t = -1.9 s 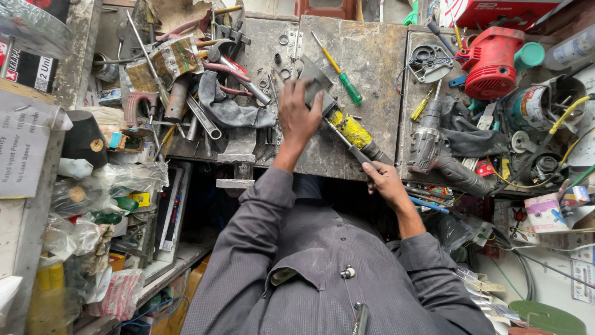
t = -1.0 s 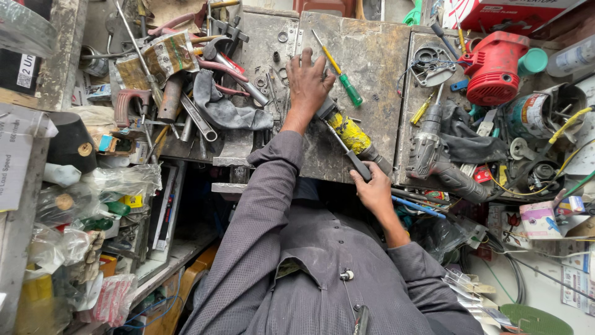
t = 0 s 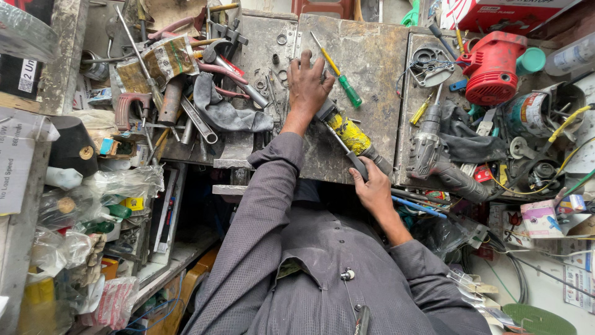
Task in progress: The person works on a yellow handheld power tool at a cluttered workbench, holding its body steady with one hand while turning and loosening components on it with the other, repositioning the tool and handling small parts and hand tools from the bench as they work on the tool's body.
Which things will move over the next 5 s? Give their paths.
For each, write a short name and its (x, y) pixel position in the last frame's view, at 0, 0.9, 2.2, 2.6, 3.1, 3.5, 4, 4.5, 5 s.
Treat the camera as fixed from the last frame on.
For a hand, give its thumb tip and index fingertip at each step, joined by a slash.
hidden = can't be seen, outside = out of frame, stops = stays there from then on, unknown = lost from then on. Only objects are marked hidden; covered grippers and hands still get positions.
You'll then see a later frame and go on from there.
yellow and grey power tool: (339, 122) (338, 120) (343, 121) (341, 124) (339, 130) (352, 126) (348, 130) (348, 134) (342, 138)
black-handled screwdriver: (351, 154) (348, 152) (352, 168) (381, 163) (364, 169) (365, 179) (362, 183) (379, 174) (369, 165)
left hand: (328, 74)/(320, 63) (326, 72)/(319, 61) (331, 71)/(320, 47) (324, 79)/(314, 52) (300, 71)/(297, 72) (313, 56)/(311, 62) (315, 57)/(306, 69) (332, 79)/(321, 79) (321, 84)/(312, 85)
right hand: (352, 169)/(359, 157) (353, 164)/(356, 156) (359, 182)/(356, 184) (375, 166)/(392, 162) (363, 171)/(382, 170) (371, 177)/(382, 180) (371, 179)/(380, 180) (377, 184)/(390, 182) (372, 171)/(373, 175)

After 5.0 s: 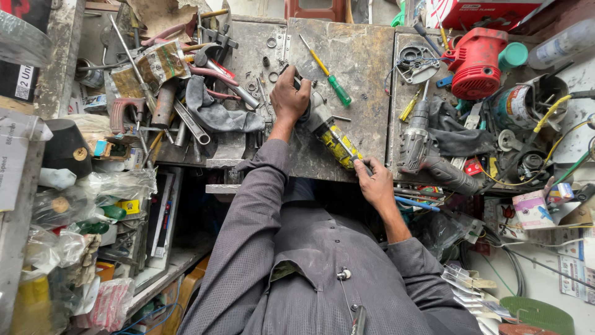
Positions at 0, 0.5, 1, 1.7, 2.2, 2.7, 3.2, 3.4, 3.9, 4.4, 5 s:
right hand: (357, 161)/(359, 166) (353, 162)/(355, 168) (355, 162)/(354, 168) (347, 161)/(358, 164) (348, 161)/(357, 155) (347, 159)/(356, 156) (344, 158)/(354, 155) (339, 160)/(352, 155) (340, 158)/(351, 152) stops

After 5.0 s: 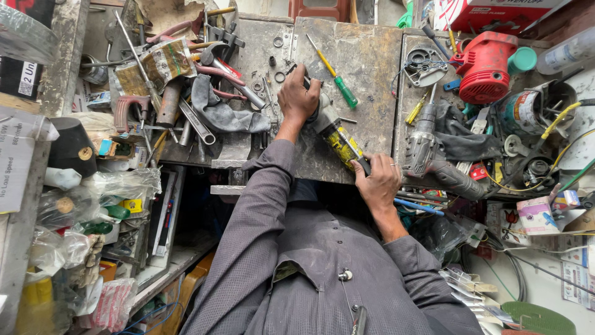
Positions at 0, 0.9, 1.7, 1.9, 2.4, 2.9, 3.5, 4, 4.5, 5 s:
right hand: (352, 161)/(366, 156) (350, 162)/(362, 154) (349, 162)/(362, 157) (349, 162)/(363, 156) (363, 174)/(375, 167) (371, 173)/(360, 173) (386, 166)/(373, 171) (381, 170)/(374, 168) (372, 177)/(377, 165) (388, 170)/(377, 172)

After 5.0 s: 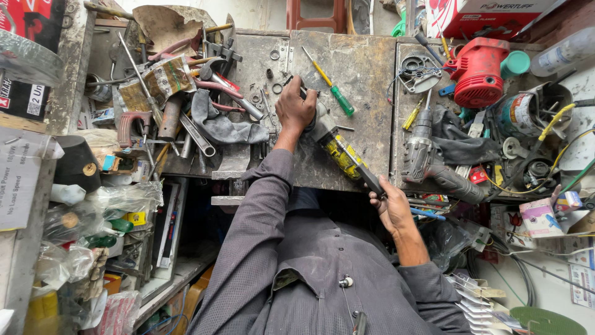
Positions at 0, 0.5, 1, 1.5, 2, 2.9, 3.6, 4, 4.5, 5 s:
right hand: (383, 177)/(373, 179) (372, 181)/(377, 168) (366, 187)/(373, 175) (361, 186)/(368, 177) (356, 179)/(363, 174) (352, 176)/(360, 171) (358, 173)/(364, 169) (355, 173)/(362, 169) (352, 174)/(356, 173) (352, 170)/(361, 167)

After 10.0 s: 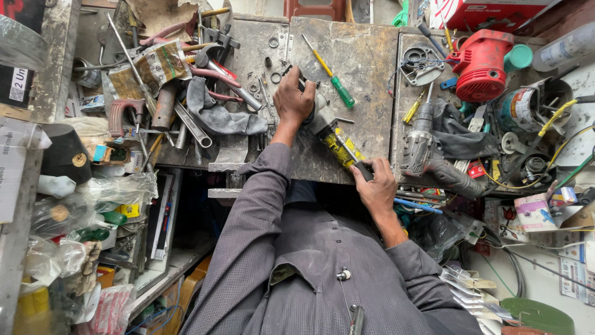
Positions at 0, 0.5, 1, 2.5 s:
left hand: (308, 80)/(300, 82) (306, 80)/(299, 82) (306, 80)/(299, 82) (324, 68)/(311, 66)
right hand: (353, 167)/(366, 165) (351, 166)/(363, 162) (352, 166)/(363, 161) (356, 155)/(368, 149)

